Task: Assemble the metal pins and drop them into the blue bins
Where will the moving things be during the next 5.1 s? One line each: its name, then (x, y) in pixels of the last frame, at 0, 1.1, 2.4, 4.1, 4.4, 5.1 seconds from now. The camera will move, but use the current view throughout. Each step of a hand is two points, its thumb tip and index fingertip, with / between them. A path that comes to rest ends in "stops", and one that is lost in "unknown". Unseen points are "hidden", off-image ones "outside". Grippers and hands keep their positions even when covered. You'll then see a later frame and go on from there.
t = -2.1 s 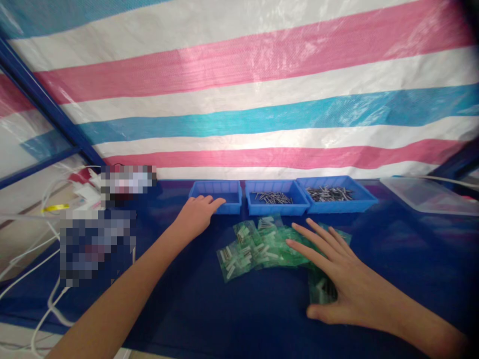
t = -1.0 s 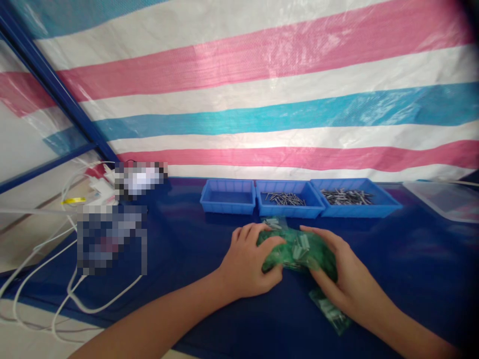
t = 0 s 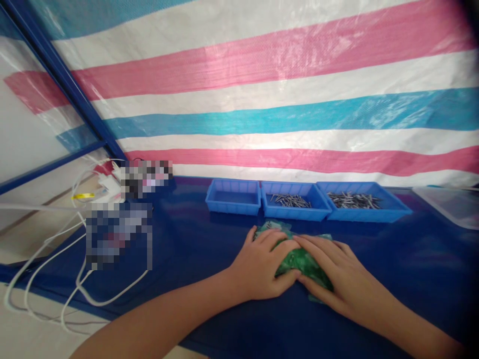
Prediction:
small blue plastic bin: (295, 200) (295, 200) hidden hidden hidden (333, 163)
pile of green plastic packets: (297, 259) (297, 251) (303, 261) (310, 258) stops
heap of metal pins: (290, 200) (290, 200) hidden (297, 251) stops
left hand: (302, 277)/(301, 247) (288, 267)/(302, 242) (270, 251)/(265, 232) (303, 276)/(308, 257) (303, 277)/(304, 256) (316, 292)/(315, 255)

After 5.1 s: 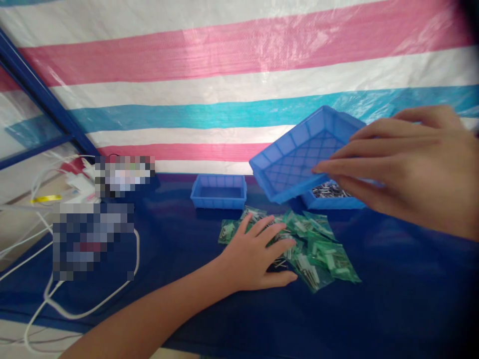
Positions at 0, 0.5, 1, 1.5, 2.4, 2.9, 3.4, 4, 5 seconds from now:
small blue plastic bin: (311, 155) (266, 180) (272, 186) (275, 188) stops
wide blue plastic bin: (335, 195) (335, 195) (335, 195) (335, 195) (335, 195) (340, 189) (330, 190) (294, 192) (286, 191)
batch of dark metal pins: (329, 190) (329, 190) (329, 190) (329, 190) (329, 190) (337, 190) (324, 199) (277, 231) hidden
left hand: (298, 278)/(296, 244) (229, 200)/(227, 198) (233, 199)/(234, 195) (239, 199)/(244, 189) (284, 266)/(273, 226) (276, 264)/(273, 230) (281, 263)/(272, 221) (292, 263)/(285, 219) (283, 258)/(290, 240)
right hand: (335, 177)/(319, 179) (283, 191)/(276, 187) (288, 199)/(278, 197) (290, 201)/(278, 193) (339, 188)/(358, 173) (368, 187)/(368, 197) unknown

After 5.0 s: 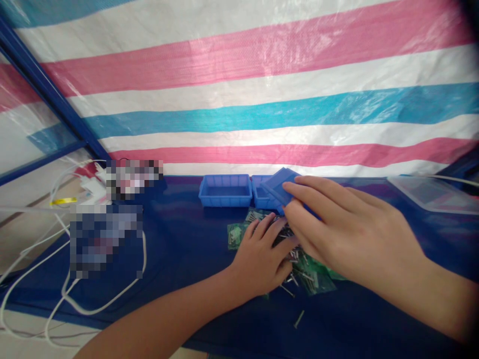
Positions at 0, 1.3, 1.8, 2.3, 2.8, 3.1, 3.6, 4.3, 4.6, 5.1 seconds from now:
wide blue plastic bin: (293, 192) hidden (336, 187) (344, 188) stops
pile of green plastic packets: (299, 259) (299, 259) (299, 259) (299, 259) (300, 243) (299, 242) (297, 243) (295, 242) (294, 243) (299, 246)
left hand: (291, 259)/(298, 242) (302, 268)/(301, 234) (301, 261)/(297, 224) (267, 216)/(264, 195) (290, 264)/(278, 231) (280, 235)/(275, 220) (273, 227)/(272, 217) (270, 223)/(263, 233) (266, 216)/(260, 229) (285, 232)/(279, 223)

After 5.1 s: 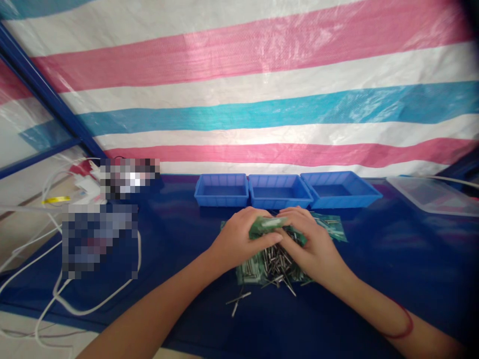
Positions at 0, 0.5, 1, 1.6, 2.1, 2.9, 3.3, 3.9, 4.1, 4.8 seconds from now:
small green pin packet: (268, 225) (251, 209) (252, 211) (266, 235) (263, 230) (267, 227) (273, 228) (224, 185) (223, 187) (218, 192)
left hand: (279, 234)/(274, 224) (257, 212)/(257, 211) (257, 215)/(256, 215) (264, 231)/(273, 225) (266, 229)/(265, 206) (268, 228)/(268, 227) (266, 236)/(276, 217) (225, 179)/(223, 179) (232, 192)/(233, 190) (259, 224)/(258, 225)
right hand: (275, 232)/(272, 232) (241, 333)/(226, 312) (237, 291)/(235, 291) (273, 228)/(275, 242) (277, 232)/(275, 232) (288, 220)/(279, 235) (281, 222)/(281, 207) (250, 288)/(238, 260) (253, 269)/(239, 257) (282, 234)/(283, 230)

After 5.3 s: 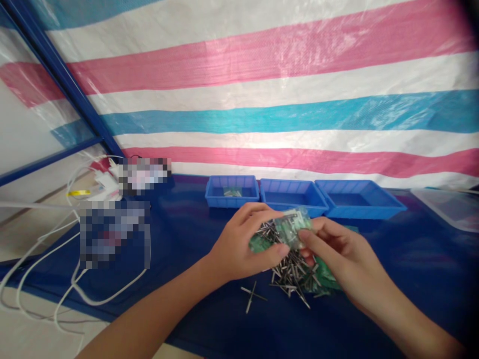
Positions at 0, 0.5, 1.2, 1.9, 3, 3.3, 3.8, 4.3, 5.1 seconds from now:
small green pin packet: (292, 226) (271, 216) (240, 191) (238, 191) (238, 191) (238, 191) hidden hidden hidden
small green pin packet: hidden hidden hidden (264, 224) (301, 214) (289, 223) (239, 191) stops
small green pin packet: hidden hidden hidden hidden hidden hidden (244, 224) (243, 223) (302, 231)
left hand: (286, 249)/(286, 221) (273, 224)/(269, 211) (232, 185)/(240, 182) (265, 284)/(250, 235) (272, 215)/(277, 193) (276, 213)/(275, 204) (229, 186)/(224, 184) (243, 228)/(239, 210) (285, 238)/(312, 226)
right hand: (299, 234)/(301, 243) (291, 246)/(283, 228) (266, 274)/(252, 251) (274, 232)/(268, 231) (304, 218)/(303, 226) (307, 230)/(290, 217) (301, 228)/(292, 218) (283, 244)/(277, 243) (297, 223)/(288, 225)

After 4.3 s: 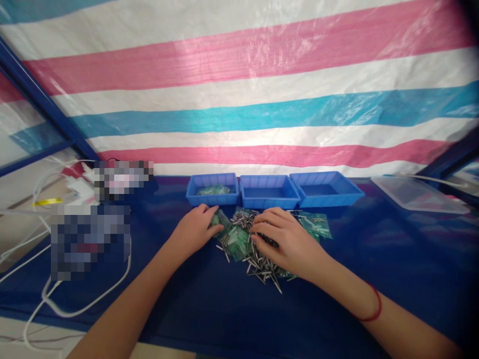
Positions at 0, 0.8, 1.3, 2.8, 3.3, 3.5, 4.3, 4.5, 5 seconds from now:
small green pin packet: (220, 220) (264, 223) (252, 208) (214, 189) (214, 189) (214, 189) hidden hidden hidden
small green pin packet: hidden hidden hidden (236, 218) (242, 217) (258, 206) (214, 186) (218, 189) (218, 189)
left hand: (222, 226)/(220, 209) (254, 231)/(276, 218) (258, 212)/(258, 214) (245, 218)/(244, 215) (240, 227)/(256, 224) (235, 211)/(246, 202) (210, 178)/(209, 177) (218, 181)/(218, 182) (243, 266)/(227, 223)
right hand: (256, 237)/(251, 237) (264, 217)/(259, 219) (273, 227)/(252, 214) (257, 209)/(250, 209) (254, 214)/(250, 210) (265, 212)/(264, 207) (269, 212)/(261, 199) (253, 230)/(247, 226) (233, 249)/(231, 241)

